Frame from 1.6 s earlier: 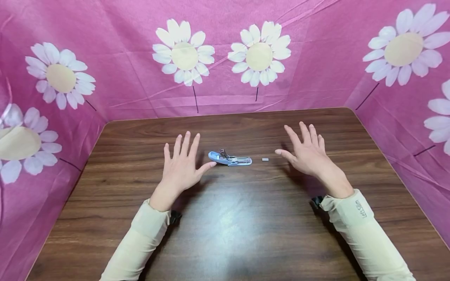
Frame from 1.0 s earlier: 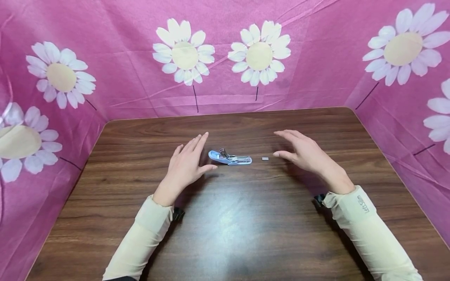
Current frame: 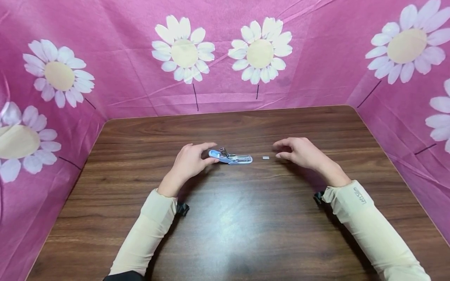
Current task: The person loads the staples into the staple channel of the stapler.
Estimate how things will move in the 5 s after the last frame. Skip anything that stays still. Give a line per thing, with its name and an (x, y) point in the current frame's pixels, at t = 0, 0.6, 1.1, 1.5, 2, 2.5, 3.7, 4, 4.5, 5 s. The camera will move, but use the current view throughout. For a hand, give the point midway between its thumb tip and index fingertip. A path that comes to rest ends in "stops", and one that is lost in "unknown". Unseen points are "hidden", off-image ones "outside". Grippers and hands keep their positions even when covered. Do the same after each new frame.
silver strip of staples: (266, 158) (266, 158) (265, 157) (266, 158) (266, 158) (266, 155) (268, 145) (266, 144) (262, 144) (259, 145)
right hand: (281, 151) (276, 155) (274, 156) (273, 157) (273, 158) (275, 156) (272, 145) (270, 144) (266, 144) (263, 145)

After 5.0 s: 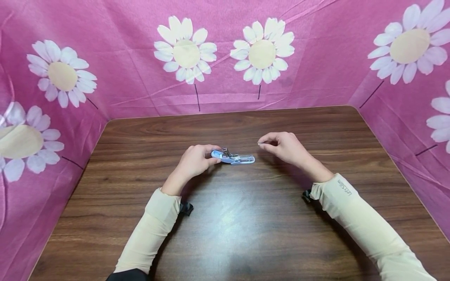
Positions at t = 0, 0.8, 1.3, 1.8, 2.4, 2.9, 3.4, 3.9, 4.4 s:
silver strip of staples: (261, 145) (254, 148) (250, 151) (246, 155) stops
right hand: (265, 145) (257, 148) (253, 151) (249, 155) stops

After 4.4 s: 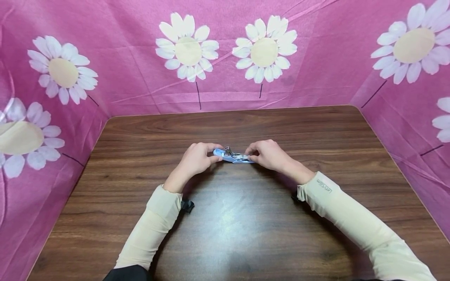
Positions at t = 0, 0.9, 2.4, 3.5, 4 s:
small light blue stapler: (234, 157) (235, 157) (239, 156) (245, 154) (248, 155)
left hand: (227, 153) (228, 153) (239, 146) (250, 154) (253, 156)

